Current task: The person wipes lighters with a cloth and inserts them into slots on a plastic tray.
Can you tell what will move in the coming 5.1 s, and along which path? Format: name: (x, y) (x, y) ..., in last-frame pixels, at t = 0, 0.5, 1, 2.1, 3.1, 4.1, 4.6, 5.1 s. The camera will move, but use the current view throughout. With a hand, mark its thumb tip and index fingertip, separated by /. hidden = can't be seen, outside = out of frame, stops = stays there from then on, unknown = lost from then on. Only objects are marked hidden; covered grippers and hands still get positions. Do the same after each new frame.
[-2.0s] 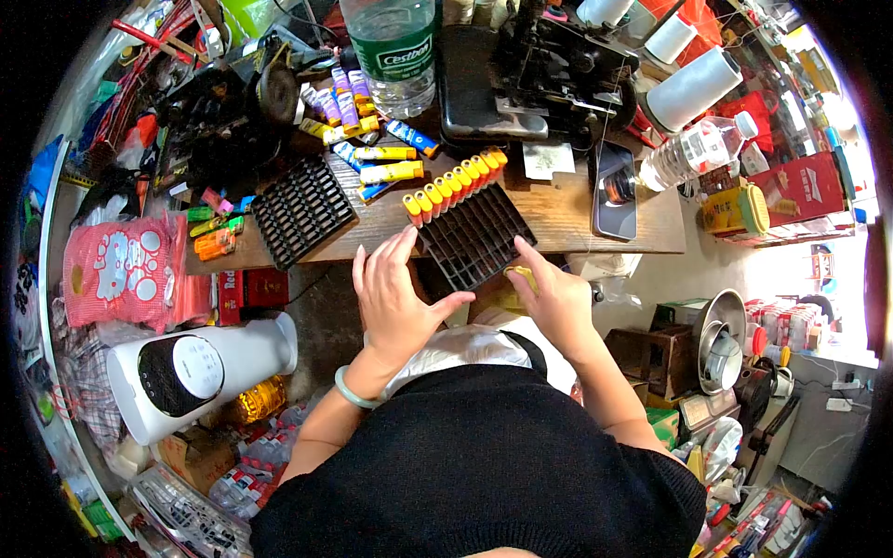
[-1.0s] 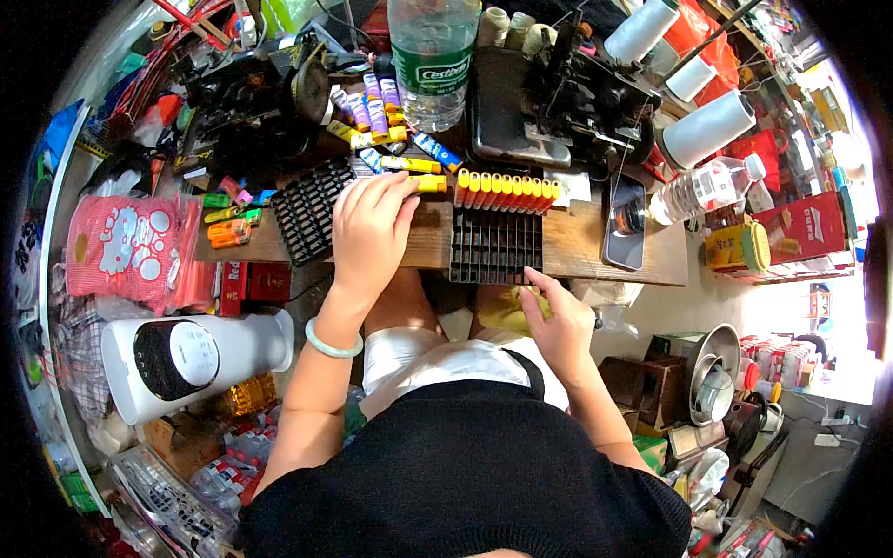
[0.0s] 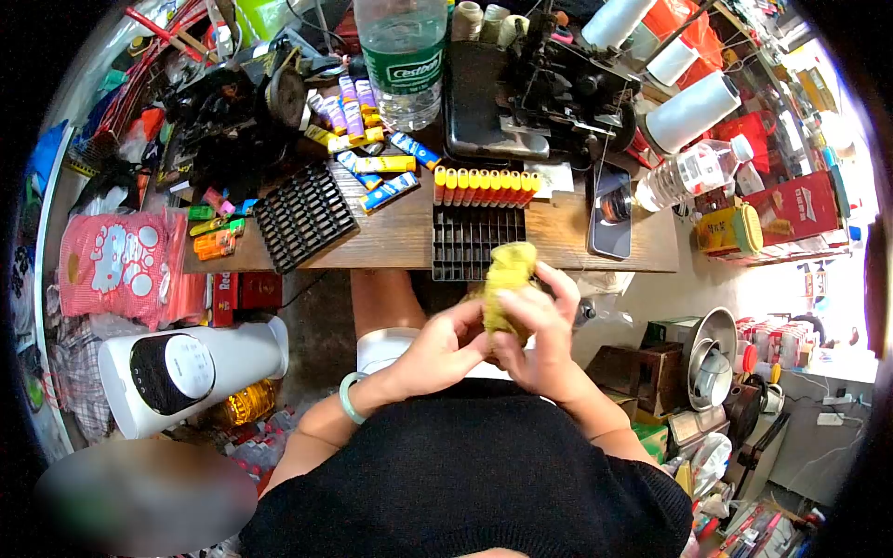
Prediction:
yellow-green cloth: (508, 290) (519, 329) (511, 315) (481, 270) (493, 296) (485, 310) (517, 284) (487, 273)
yellow lighter: (452, 249) (513, 329) (497, 300) (472, 301) (439, 202) stops
yellow lighter: (385, 165) (385, 165) (385, 165) (385, 165) (385, 165) (400, 162) (444, 262) (466, 266)
left hand: (501, 337)/(512, 310) (501, 345)/(505, 323) (489, 323)/(484, 315) (471, 311)/(462, 276) (441, 215)/(429, 197) (390, 171)/(391, 153) (433, 264)/(433, 245) (481, 296)/(485, 288)
right hand: (494, 336)/(503, 296) (535, 289)/(516, 308) (487, 319)/(497, 278) (481, 311)/(498, 261) (505, 286)/(495, 286) (497, 301)/(492, 301) (512, 309)/(524, 267) (484, 316)/(488, 275)

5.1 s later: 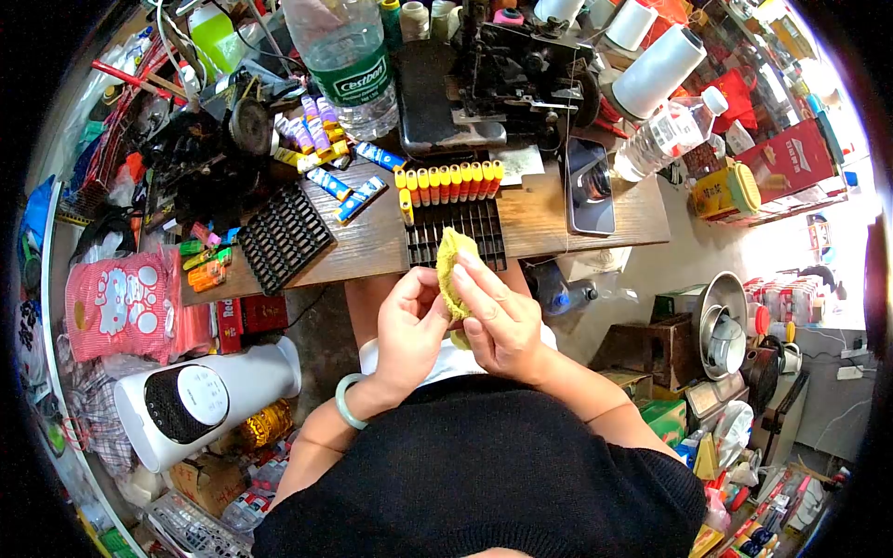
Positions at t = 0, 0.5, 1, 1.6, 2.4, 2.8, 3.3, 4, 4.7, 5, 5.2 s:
yellow-green cloth: (453, 269) (472, 282) (457, 265) (469, 298) (484, 253) (485, 257) (483, 255) (484, 257) (485, 279) (494, 276) (499, 270)
yellow lighter: (433, 265) (455, 266) (437, 289) (445, 287) (427, 214) (414, 202) stops
yellow lighter: (322, 156) (322, 156) (322, 156) (322, 156) (322, 156) (322, 156) (322, 156) (322, 156) (331, 160) (318, 177) (373, 212)
left hand: (453, 293)/(458, 284) (452, 283)/(446, 260) (459, 294)/(456, 263) (450, 298)/(439, 265) (418, 225)/(406, 197) (421, 213)/(409, 186) (422, 215)/(416, 189) (433, 222)/(413, 180) (316, 172)/(309, 160) (315, 201)/(298, 189) (371, 247)/(351, 225)
right hand: (459, 312)/(452, 271) (461, 297)/(470, 251) (453, 304)/(461, 255) (465, 264)/(444, 265) (483, 281)/(493, 249) (483, 274)/(491, 248) (481, 272)/(489, 248) (481, 272)/(488, 249) (490, 285)/(507, 272) (507, 269)/(508, 260) (522, 265)/(521, 247)

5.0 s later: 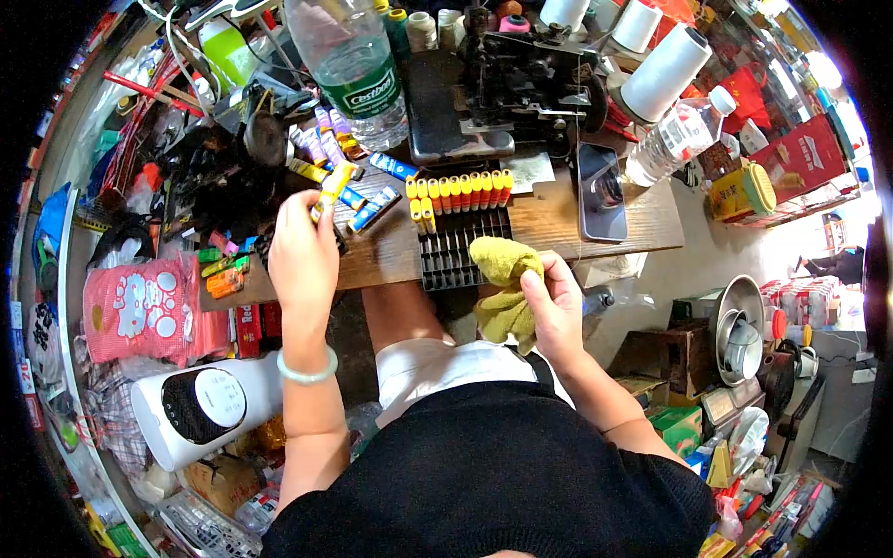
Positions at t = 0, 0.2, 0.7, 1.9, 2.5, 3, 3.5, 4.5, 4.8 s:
yellow-green cloth: (505, 285) (509, 279) (536, 288) (561, 257) (544, 240) (455, 291) (514, 289) (480, 279) (496, 288)
yellow lighter: (332, 188) (385, 223) (467, 273) (474, 273) (482, 277) (502, 282) (503, 293) (515, 283) (519, 284)
left hand: (329, 212)/(312, 200) (383, 257)/(364, 236) (452, 304)/(435, 276) (451, 301)/(449, 270) (452, 301)/(461, 273) (475, 309)/(476, 280) (493, 317)/(486, 282) (490, 303)/(490, 280) (499, 301)/(496, 276)
right hand: (518, 277)/(519, 268) (531, 274)/(531, 256) (548, 262)/(550, 225) (559, 234)/(562, 223) (517, 258)/(524, 257) (470, 341)/(460, 322) (540, 285)/(507, 256) (501, 282)/(474, 265) (516, 261)/(481, 263)

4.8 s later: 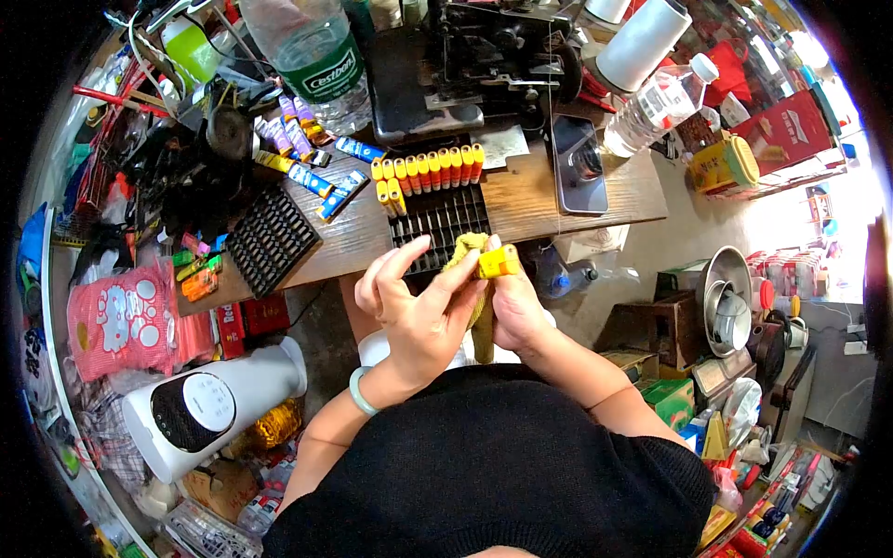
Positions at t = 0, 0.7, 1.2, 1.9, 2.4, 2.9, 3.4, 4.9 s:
yellow-green cloth: (472, 268) (476, 283) (478, 283) (481, 282) (482, 285) (483, 287) (464, 282) (460, 317)
yellow lighter: (495, 262) (396, 192) (407, 193) stops
yellow lighter: (274, 162) (274, 162) (274, 162) (274, 162) (285, 179) (299, 199) (314, 220) (446, 284)
left hand: (475, 282)/(470, 256) (401, 204)/(389, 173) (414, 208)/(408, 181) (415, 208)/(404, 170) (272, 167)/(275, 165) (281, 163)/(277, 162) (294, 222)/(304, 207) (455, 303)/(436, 265)

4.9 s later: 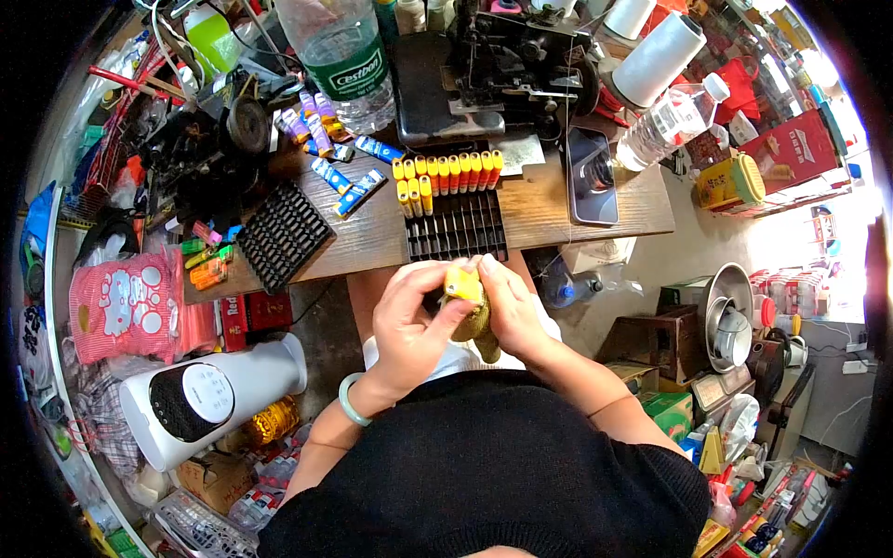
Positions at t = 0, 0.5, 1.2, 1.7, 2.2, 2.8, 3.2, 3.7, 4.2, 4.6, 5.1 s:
yellow-green cloth: (473, 318) (480, 271) (541, 251) (538, 249) (471, 272) (463, 260) (465, 268) (466, 273) stops
yellow lighter: (427, 194) (427, 194) (427, 194) (427, 194) (423, 182) (428, 210) (447, 189) (430, 179) (429, 177) (427, 176) (418, 181)
yellow lighter: (462, 285) (466, 278) (381, 215) (374, 215) (392, 214) (401, 238) (400, 242) (411, 254) stops
left hand: (470, 303)/(454, 266) (469, 296)/(451, 267) (412, 206)/(393, 190) (405, 205)/(370, 185) (415, 210)/(387, 190) (433, 233)/(419, 219) (422, 234)/(410, 215) (420, 244)/(416, 234) (420, 243)/(413, 223) (419, 243)/(414, 227) (421, 245)/(415, 231)
right hand: (484, 256)/(459, 278) (479, 279)/(459, 258) (430, 212)/(419, 174) (430, 207)/(415, 167) (425, 198)/(421, 174) (432, 212)/(452, 199) (441, 199)/(465, 193) (427, 189)/(450, 189) (423, 192)/(446, 193) (424, 192)/(443, 192) (422, 197)/(437, 196)

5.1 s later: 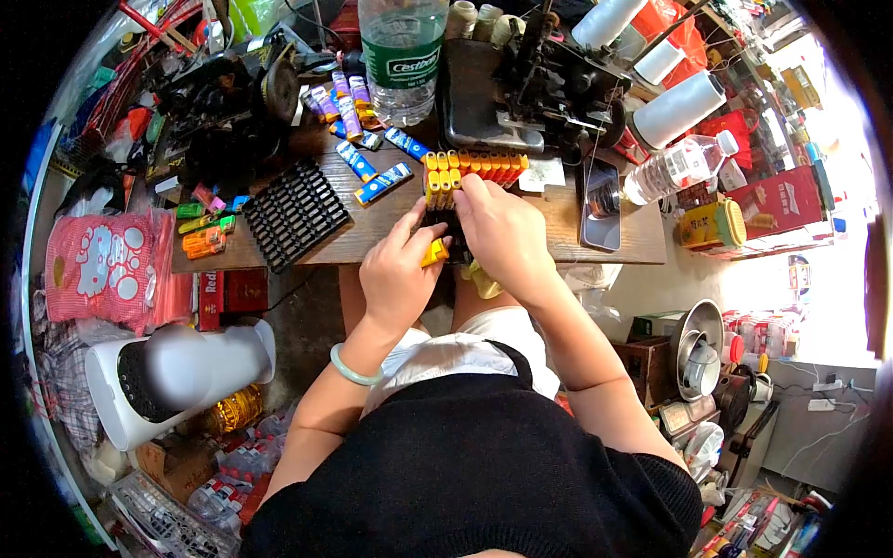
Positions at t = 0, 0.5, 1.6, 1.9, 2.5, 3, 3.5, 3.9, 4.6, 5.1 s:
yellow-green cloth: (483, 280) (475, 263) (482, 275) (481, 282) (477, 283) (479, 283) (481, 286) (481, 276) (501, 268) (511, 300)
yellow lighter: (435, 251) (418, 236) (480, 189) (474, 184) (471, 178) (474, 181) (469, 181) (471, 194) stops
left hand: (442, 245)/(440, 230) (433, 251)/(417, 205) (458, 266)/(460, 255) (458, 268)/(460, 257) (456, 268)/(456, 261) (461, 264)/(454, 264) (457, 268)/(457, 263) (460, 268)/(456, 263) (368, 128)/(360, 117) (352, 120)/(353, 118)
right hand: (457, 198)/(470, 200) (442, 263)/(452, 246) (481, 200)/(492, 194) (473, 194)/(483, 190) (469, 193)/(480, 194) (472, 196)/(486, 203) (468, 194)/(480, 203) (464, 208)/(481, 198) (492, 235)/(521, 212) (520, 258)/(536, 242)

